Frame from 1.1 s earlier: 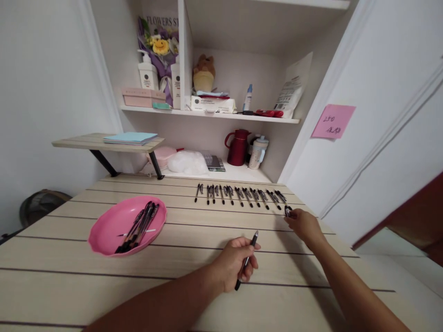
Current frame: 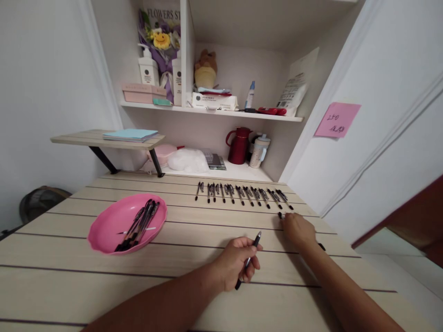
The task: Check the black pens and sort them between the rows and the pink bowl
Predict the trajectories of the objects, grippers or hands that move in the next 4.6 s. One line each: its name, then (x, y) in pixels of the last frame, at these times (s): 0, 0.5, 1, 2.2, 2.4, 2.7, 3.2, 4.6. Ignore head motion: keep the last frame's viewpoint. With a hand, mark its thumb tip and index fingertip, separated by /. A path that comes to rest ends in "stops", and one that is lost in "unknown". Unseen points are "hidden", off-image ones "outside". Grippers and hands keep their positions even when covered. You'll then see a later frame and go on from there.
silver pen tip cone: (260, 234) (254, 228) (253, 228) (255, 230) (254, 230) (265, 222) (287, 221) hidden
left hand: (256, 249)/(259, 249) (257, 243)/(254, 246) (255, 244)/(254, 246) (254, 240)/(257, 246) (253, 241)/(255, 246) (256, 246)/(259, 252) (253, 246)/(259, 248) (250, 235)/(250, 234)
right hand: (284, 221)/(287, 224) (258, 226)/(254, 238) (254, 227)/(249, 234) (259, 227)/(253, 230) (258, 227)/(250, 229) (268, 221)/(265, 221) (287, 223)/(291, 222) (264, 252)/(271, 266)

